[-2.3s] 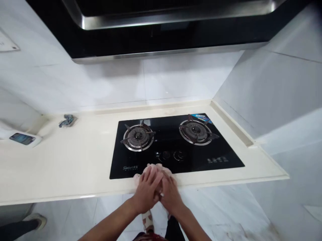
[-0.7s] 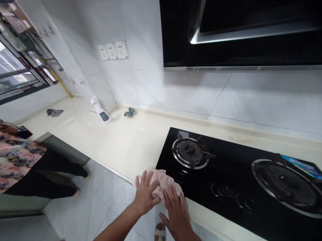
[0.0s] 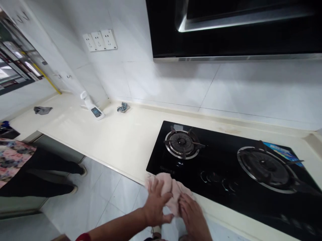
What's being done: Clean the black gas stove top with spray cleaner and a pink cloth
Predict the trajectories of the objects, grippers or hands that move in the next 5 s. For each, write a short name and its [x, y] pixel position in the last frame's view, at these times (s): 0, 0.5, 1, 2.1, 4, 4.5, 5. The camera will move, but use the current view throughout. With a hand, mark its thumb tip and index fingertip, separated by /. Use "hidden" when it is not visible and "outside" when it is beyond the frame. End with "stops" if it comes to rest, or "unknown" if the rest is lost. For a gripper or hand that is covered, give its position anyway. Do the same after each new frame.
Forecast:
pink cloth: [170, 190] [165, 185] [136, 141] [125, 153] [137, 142] [122, 162] [112, 144]
left hand: [172, 219]/[171, 196] [169, 203]/[170, 194] [135, 154]/[135, 141] [124, 158]/[127, 149] [144, 152]/[145, 140] [117, 173]/[121, 161] [112, 149]/[113, 141]
right hand: [181, 211]/[176, 202] [172, 202]/[169, 195] [162, 181]/[159, 172] [164, 181]/[161, 172] [141, 152]/[142, 142] [124, 171]/[122, 164] [113, 145]/[112, 140]

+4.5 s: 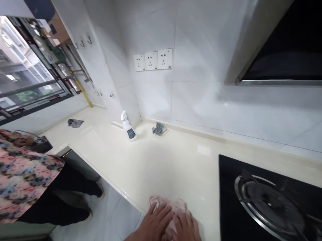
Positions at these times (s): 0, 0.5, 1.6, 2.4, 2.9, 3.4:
pink cloth: [170, 212] [152, 176] outside outside outside hidden
left hand: [168, 235]/[172, 214] [152, 185]/[153, 172] outside outside outside unknown
right hand: [173, 226]/[170, 214] [154, 179]/[152, 170] outside unknown

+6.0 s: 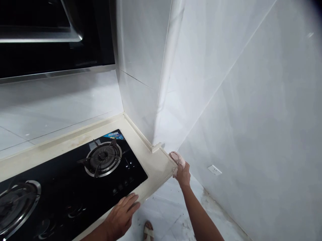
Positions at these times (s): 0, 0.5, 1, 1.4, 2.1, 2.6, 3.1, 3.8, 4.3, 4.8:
pink cloth: [177, 161] [177, 167] [176, 163] [175, 160] [132, 202] [154, 194] [122, 219] [135, 169] [135, 156] [135, 146]
left hand: [126, 213]/[139, 205] [126, 215]/[140, 205] [126, 215]/[140, 205] [129, 216]/[140, 206] [134, 224]/[137, 203] [105, 223]/[107, 210] [100, 220]/[102, 208] [110, 208]/[109, 194] [103, 222]/[105, 207] [112, 211]/[115, 196]

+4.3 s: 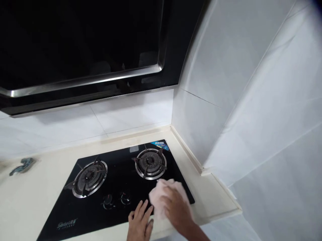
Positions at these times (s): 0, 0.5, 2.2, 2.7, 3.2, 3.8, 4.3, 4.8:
pink cloth: [181, 169] [182, 159] [152, 213] [213, 198] [127, 224] [136, 231] [145, 218] [94, 238]
left hand: [147, 220]/[150, 207] [154, 214]/[159, 201] [142, 228]/[142, 210] outside outside/[130, 225] outside/[145, 224] [152, 236]/[155, 220] outside/[88, 240]

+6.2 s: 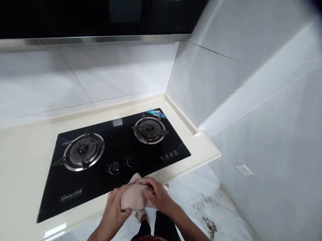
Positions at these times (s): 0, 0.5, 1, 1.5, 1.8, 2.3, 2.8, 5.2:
pink cloth: [134, 194] [146, 190] [148, 176] [156, 171] [172, 170] [125, 194] [97, 194] [67, 209]
left hand: [124, 207]/[128, 188] [134, 177]/[134, 175] [127, 192]/[130, 180] [151, 181]/[154, 170] [172, 183]/[171, 174] [111, 211]/[112, 196] [101, 207]/[93, 195] [78, 208]/[72, 209]
right hand: [147, 194]/[143, 187] [160, 171]/[156, 165] [128, 195]/[131, 172] [150, 183]/[148, 171] [168, 180]/[166, 172] [109, 212]/[110, 197] [96, 210]/[93, 198] [89, 215]/[87, 214]

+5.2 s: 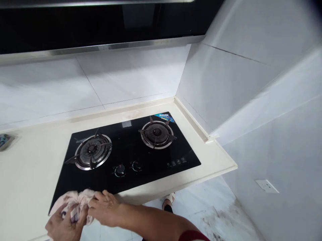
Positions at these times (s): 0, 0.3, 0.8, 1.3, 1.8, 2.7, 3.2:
pink cloth: [74, 205] [80, 208] [121, 197] [169, 181] [169, 180] [151, 185] [144, 187]
left hand: [84, 205]/[79, 205] [89, 210]/[82, 208] [128, 203]/[121, 196] [175, 189]/[169, 178] [162, 178]/[159, 174] [151, 196]/[138, 184] [121, 190]/[118, 191]
right hand: [94, 214]/[93, 212] [100, 219]/[100, 216] [136, 210]/[139, 207] [183, 191]/[181, 192] [163, 202]/[160, 176] [147, 188]/[147, 178] [156, 194]/[151, 176]

